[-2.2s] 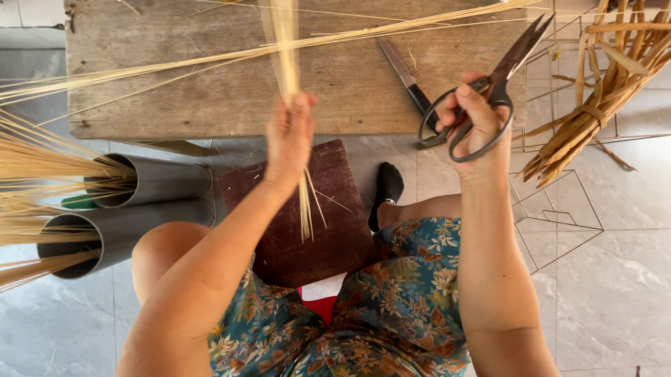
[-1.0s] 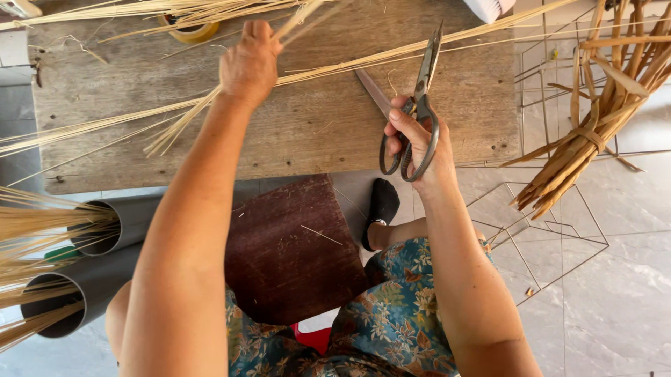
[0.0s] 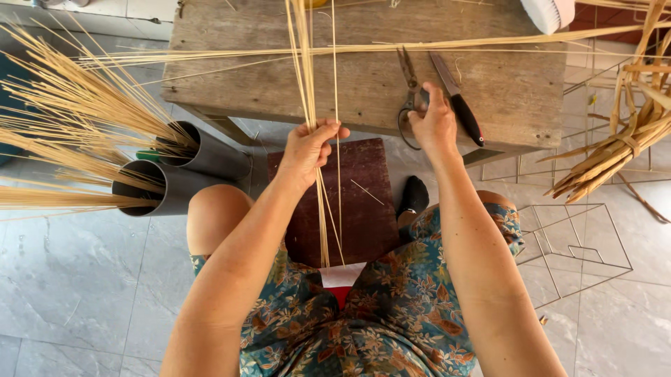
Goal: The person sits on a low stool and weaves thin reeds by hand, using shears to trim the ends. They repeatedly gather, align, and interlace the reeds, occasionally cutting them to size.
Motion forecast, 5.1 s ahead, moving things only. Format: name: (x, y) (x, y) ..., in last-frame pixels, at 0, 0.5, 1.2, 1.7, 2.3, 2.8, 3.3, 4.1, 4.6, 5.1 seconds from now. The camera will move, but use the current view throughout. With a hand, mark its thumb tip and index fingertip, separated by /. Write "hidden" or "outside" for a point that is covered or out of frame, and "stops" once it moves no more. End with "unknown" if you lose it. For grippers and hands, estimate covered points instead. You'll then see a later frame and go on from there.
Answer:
small bunch of thin reeds: (310, 115) (329, 134) (349, 117) (343, 129) (343, 129) (343, 129) (343, 129) (382, 152) (376, 117) (364, 127)
single thin reed: (337, 115) (354, 126) (366, 136) (133, 190) outside hidden hidden hidden hidden hidden
left hand: (335, 123)/(336, 123) (351, 122)/(351, 123) (342, 110)/(344, 105) (61, 185)/(65, 166) outside (152, 217)/(150, 218) (289, 157)/(285, 147) (383, 168)/(394, 171) (362, 161)/(367, 148) (362, 152)/(369, 157)
right hand: (409, 112)/(426, 81) (347, 154)/(347, 159) (366, 148)/(360, 153) (378, 142)/(373, 142) (433, 118)/(428, 119) (443, 121)/(437, 118) (374, 161)/(370, 158) (379, 142)/(375, 139) (354, 144)/(352, 131) (357, 129)/(354, 120)

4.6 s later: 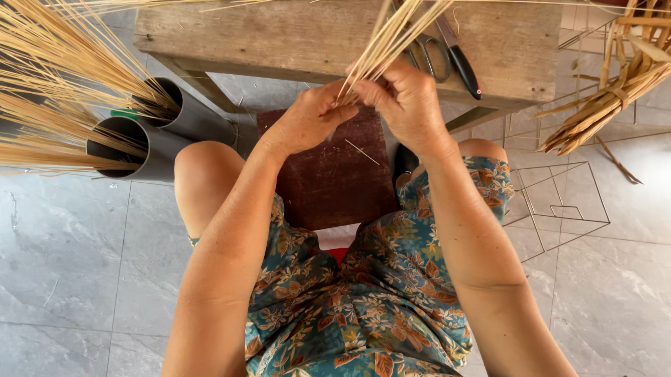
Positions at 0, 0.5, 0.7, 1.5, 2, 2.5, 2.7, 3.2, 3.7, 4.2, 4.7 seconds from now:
small bunch of thin reeds: (377, 52) (363, 68) (373, 76) (363, 84) (366, 85) (371, 88) (371, 88) (375, 94) (378, 93) (382, 87) (392, 90)
left hand: (360, 107)/(365, 93) (359, 97)/(366, 105) (362, 97)/(373, 104) (362, 99)/(365, 108) (358, 100)/(371, 107) (358, 100)/(363, 109) (358, 101)/(361, 110) (356, 99)/(360, 110) (355, 100)/(359, 111) (349, 97)/(362, 110) (361, 107)/(374, 112)
right hand: (355, 81)/(352, 66) (356, 69)/(352, 59) (380, 56)/(375, 52) (396, 63)/(389, 55) (391, 62)/(388, 55) (396, 60)/(389, 70) (395, 60)/(390, 71) (385, 65)/(384, 62) (387, 66)/(384, 57) (390, 64)/(388, 66) (380, 68)/(377, 72)

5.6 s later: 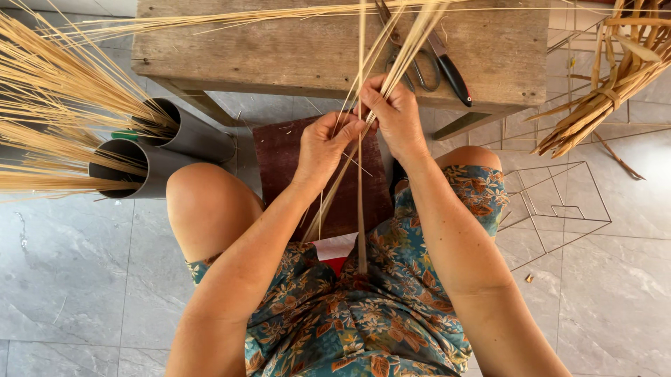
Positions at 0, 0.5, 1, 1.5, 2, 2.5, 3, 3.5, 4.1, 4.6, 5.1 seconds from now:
small bunch of thin reeds: (377, 105) (404, 89) (402, 89) (416, 85) (364, 88) (331, 97) (331, 97) (331, 97) (347, 102) (346, 59) (302, 96)
single long bent reed: (360, 136) (333, 119) (371, 106) (377, 109) (326, 98) (373, 79) (312, 135) (389, 106) hidden hidden hidden
left hand: (357, 121)/(360, 121) (334, 111)/(339, 113) (328, 115)/(339, 122) (356, 125)/(351, 111) (329, 105)/(336, 96) (359, 149)/(363, 146) (251, 56)/(258, 31) (237, 39)/(224, 22) (355, 97)/(360, 105) (338, 95)/(357, 91) (317, 114)/(325, 116)
right hand: (366, 87)/(363, 93) (395, 70)/(378, 72) (389, 72)/(381, 74) (391, 73)/(385, 78) (352, 75)/(358, 63) (366, 84)/(348, 76) (333, 163)/(318, 165) (386, 111)/(373, 121) (344, 133)/(341, 135) (339, 147)/(338, 152) (307, 149)/(306, 141)

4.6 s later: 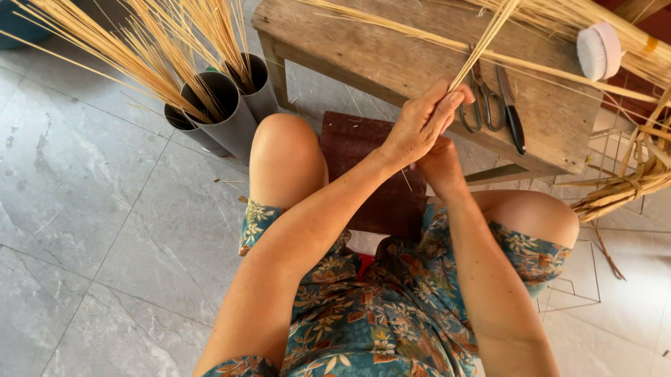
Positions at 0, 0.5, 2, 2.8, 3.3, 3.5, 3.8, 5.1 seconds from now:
small bunch of thin reeds: (461, 75) (406, 94) (469, 64) (455, 48) (465, 51) (466, 51) (461, 52) (449, 44)
thick bundle of reeds: (218, 34) (218, 34) (218, 34) (227, 20) (236, 17) (240, 11) stops
left hand: (459, 98)/(471, 101) (427, 109)/(426, 115) (297, 59)/(287, 65) (250, 47)/(205, 60) (262, 54)/(210, 34) (263, 41)/(235, 34) (261, 36)/(242, 27) (262, 25)/(253, 25)
right hand: (409, 150)/(407, 154) (380, 143)/(380, 136) (432, 82)/(422, 89) (409, 81)/(398, 86) (412, 91)/(400, 95) (409, 92)/(399, 95) (407, 90)/(396, 93) (399, 84)/(389, 90)

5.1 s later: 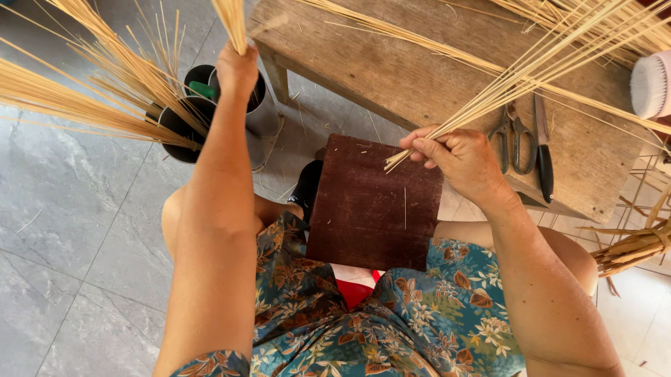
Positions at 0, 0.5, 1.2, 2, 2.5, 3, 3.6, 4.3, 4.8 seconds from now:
small bunch of thin reeds: (488, 102) (453, 96) (414, 128) (361, 82) (419, 75) (423, 72) (442, 92) (445, 134) (405, 81)
thick bundle of reeds: (233, 23) (225, 66) (404, 131) (443, 119) (464, 97) (473, 90) (478, 120) (468, 161) (456, 157)
single curled reed: hidden hidden hidden hidden hidden hidden (251, 73) (445, 171) (341, 155)
left hand: (259, 33)/(248, 32) outside (529, 16)/(486, 63) (490, 133)/(490, 130) (342, 66)/(327, 27) (191, 33)/(189, 37) (284, 68)/(283, 30) (476, 177)/(480, 161) (454, 220)/(444, 166)
right hand: (420, 140)/(406, 142) (428, 117)/(412, 122) (367, 157)/(379, 124) (381, 193)/(377, 176) (399, 154)/(401, 151) (399, 154)/(403, 151) (412, 163)/(414, 159) (419, 190)/(422, 184) (391, 184)/(397, 171)

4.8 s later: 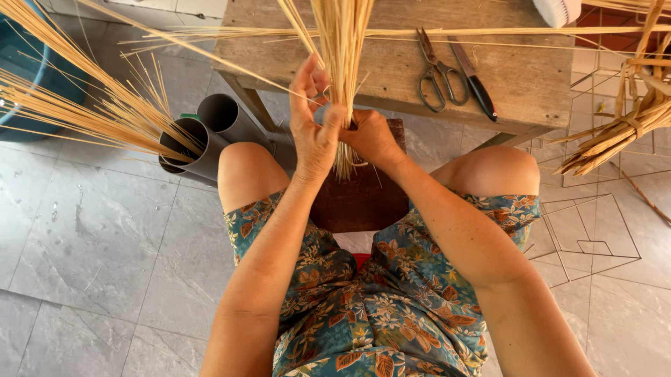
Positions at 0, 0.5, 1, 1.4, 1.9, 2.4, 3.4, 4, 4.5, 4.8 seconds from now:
small bunch of thin reeds: (309, 44) (377, 78) (318, 57) (333, 51) (343, 69) (330, 63) hidden hidden hidden hidden
thick bundle of reeds: (342, 68) (271, 73) (276, 58) (265, 54) (263, 54) (278, 60) (288, 52) (346, 58) (351, 54) (356, 53)
single curled reed: (225, 63) (186, 65) (189, 17) hidden hidden hidden hidden hidden hidden hidden
left hand: (336, 99)/(316, 64) (306, 85)/(303, 81) (323, 104)/(319, 83) (313, 106)/(322, 91) (310, 103)/(317, 96) (318, 112)/(331, 110) (327, 107)/(335, 111) (372, 119)/(365, 111) (379, 114)/(372, 118) (379, 110)/(371, 121)
right hand: (334, 131)/(338, 121) (366, 97)/(356, 105) (326, 147)/(324, 146) (323, 148)/(318, 145) (325, 146)/(322, 145) (324, 149)/(321, 148) (324, 169)/(323, 133) (320, 147)/(324, 116) (327, 138)/(330, 124) (326, 138)/(328, 131)

